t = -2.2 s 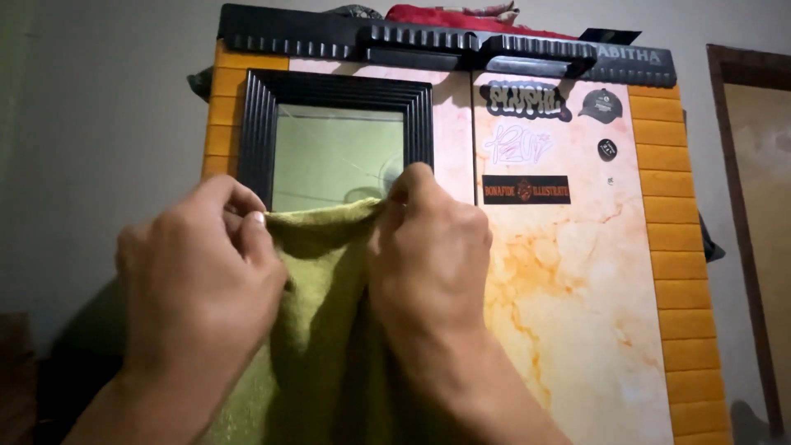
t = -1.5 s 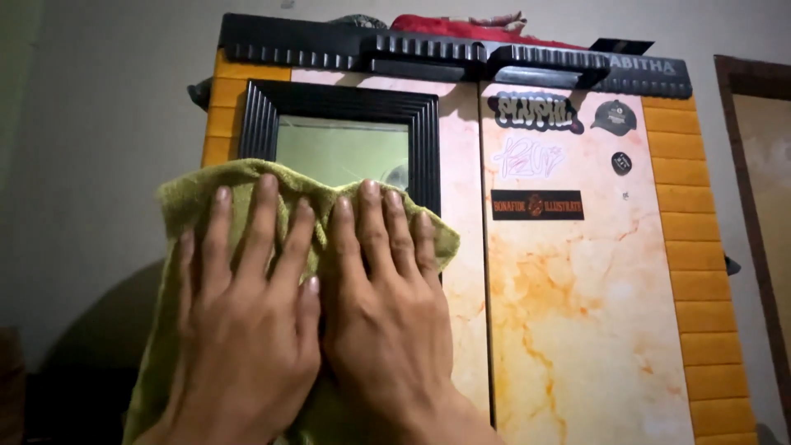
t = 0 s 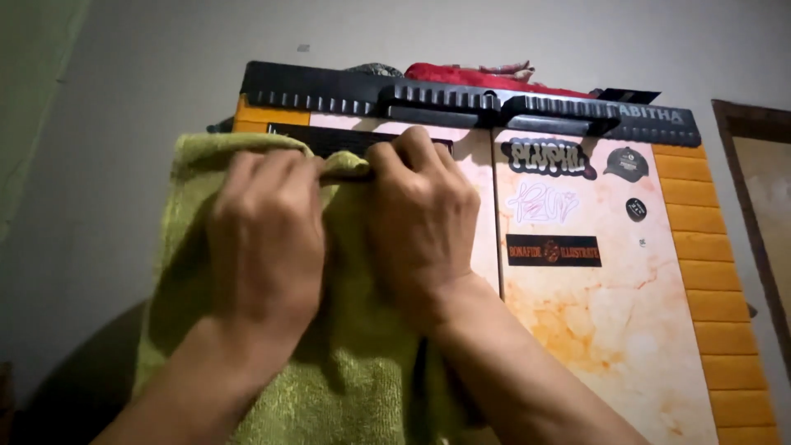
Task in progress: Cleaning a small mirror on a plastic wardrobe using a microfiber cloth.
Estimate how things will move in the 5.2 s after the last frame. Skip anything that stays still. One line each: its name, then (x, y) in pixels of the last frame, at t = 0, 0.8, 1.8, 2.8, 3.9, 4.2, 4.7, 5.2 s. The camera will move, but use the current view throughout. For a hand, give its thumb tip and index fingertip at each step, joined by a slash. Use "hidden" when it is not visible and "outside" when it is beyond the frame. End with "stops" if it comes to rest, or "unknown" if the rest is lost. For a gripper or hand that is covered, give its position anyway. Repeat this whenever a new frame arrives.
green microfiber cloth: (315, 303) (318, 297) (312, 305) (323, 323) (327, 314) (330, 313) (327, 312) (326, 306)
left hand: (314, 177)/(314, 156) (330, 224)/(305, 160) (288, 205)/(279, 155) (294, 197)/(293, 180) (295, 192)/(301, 179) (294, 189)/(301, 177) (297, 203)/(304, 185) (296, 204)/(301, 190)
right hand: (367, 178)/(370, 169) (354, 219)/(377, 157) (382, 224)/(368, 174) (379, 216)/(364, 191) (376, 210)/(374, 200) (380, 213)/(375, 206) (386, 229)/(374, 214) (377, 222)/(375, 217)

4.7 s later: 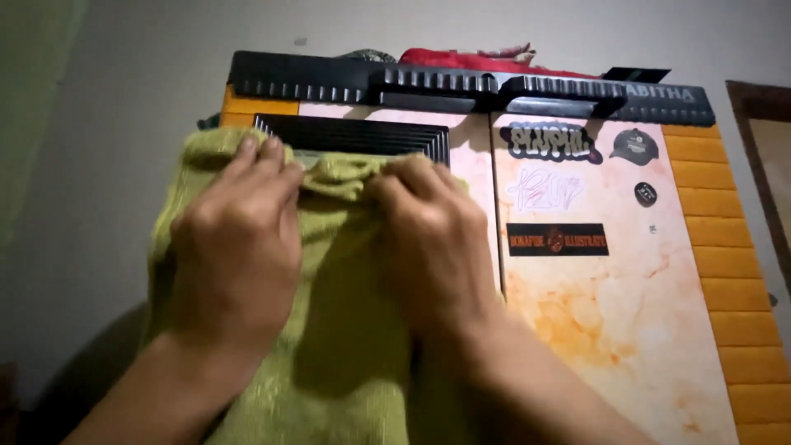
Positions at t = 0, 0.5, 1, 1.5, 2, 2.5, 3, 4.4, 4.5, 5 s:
green microfiber cloth: (324, 303) (323, 297) (322, 319) (325, 281) (322, 313) (314, 341) (328, 292) (323, 316) (327, 283) (324, 316)
left hand: (289, 190)/(297, 170) (289, 191)/(294, 176) (286, 189)/(291, 174) (292, 169)/(298, 155) (290, 200)/(294, 186) (286, 199)/(289, 184) (290, 192)/(295, 177) (286, 205)/(295, 186) (290, 184)/(299, 165) (277, 207)/(287, 183)
right hand: (383, 215)/(371, 199) (374, 207)/(372, 202) (369, 198)/(372, 203) (378, 178)/(376, 179) (382, 204)/(369, 191) (374, 208)/(372, 201) (382, 202)/(377, 197) (393, 217)/(377, 195) (393, 196)/(378, 176) (377, 216)/(367, 189)

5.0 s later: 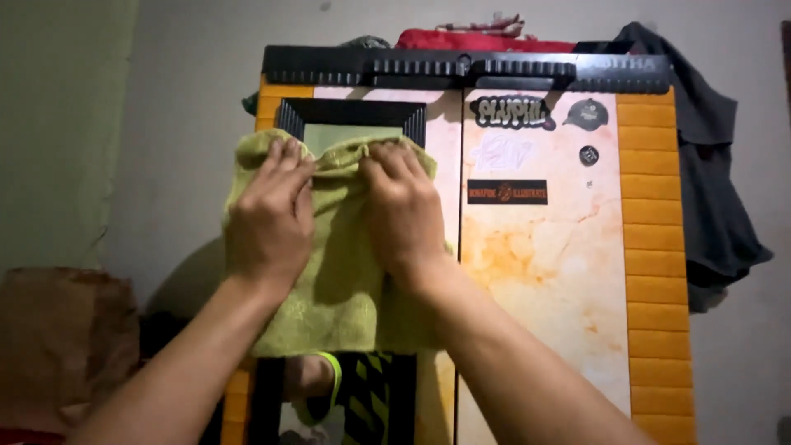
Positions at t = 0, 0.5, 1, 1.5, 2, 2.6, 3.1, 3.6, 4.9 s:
green microfiber cloth: (336, 245) (339, 237) (337, 223) (333, 232) (338, 242) (333, 262) (340, 253) (335, 256) (335, 274)
left hand: (304, 172)/(311, 156) (314, 156)/(318, 141) (317, 152)/(320, 139) (331, 173)/(326, 156) (350, 181)/(320, 142) (310, 168)/(315, 145) (317, 167)/(321, 145) (326, 177)/(326, 159) (330, 184)/(332, 172)
right hand: (372, 178)/(365, 159) (369, 173)/(359, 157) (373, 173)/(362, 156) (383, 180)/(374, 163) (368, 171)/(370, 159) (368, 171)/(359, 158) (380, 166)/(365, 148) (363, 195)/(362, 155) (368, 190)/(360, 169)

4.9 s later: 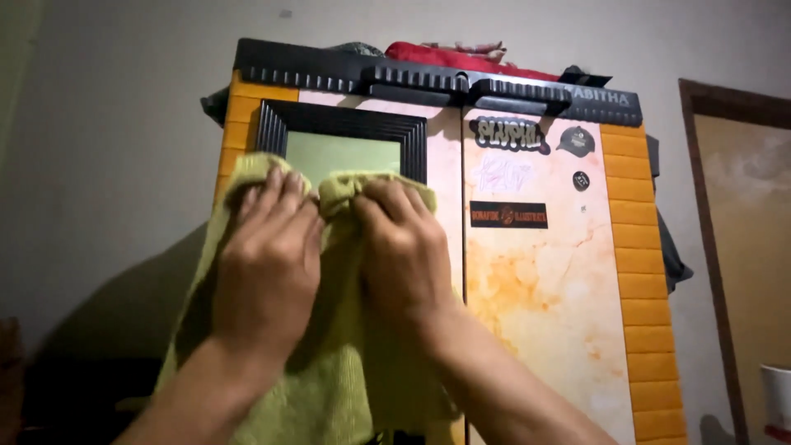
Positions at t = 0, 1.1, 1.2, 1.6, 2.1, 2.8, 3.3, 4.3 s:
green microfiber cloth: (321, 309) (310, 337) (314, 333) (310, 350) (319, 396) (320, 390) outside outside
left hand: (316, 200)/(318, 185) (326, 262)/(313, 215) (314, 252)/(310, 229) (305, 279)/(306, 267) (309, 292)/(295, 254) (306, 320)/(310, 300) (300, 403)/(302, 374) outside
right hand: (364, 208)/(357, 183) (356, 261)/(353, 218) (352, 261)/(352, 226) (369, 278)/(357, 253) (367, 297)/(357, 269) (359, 318)/(348, 311) (360, 381)/(348, 379) outside

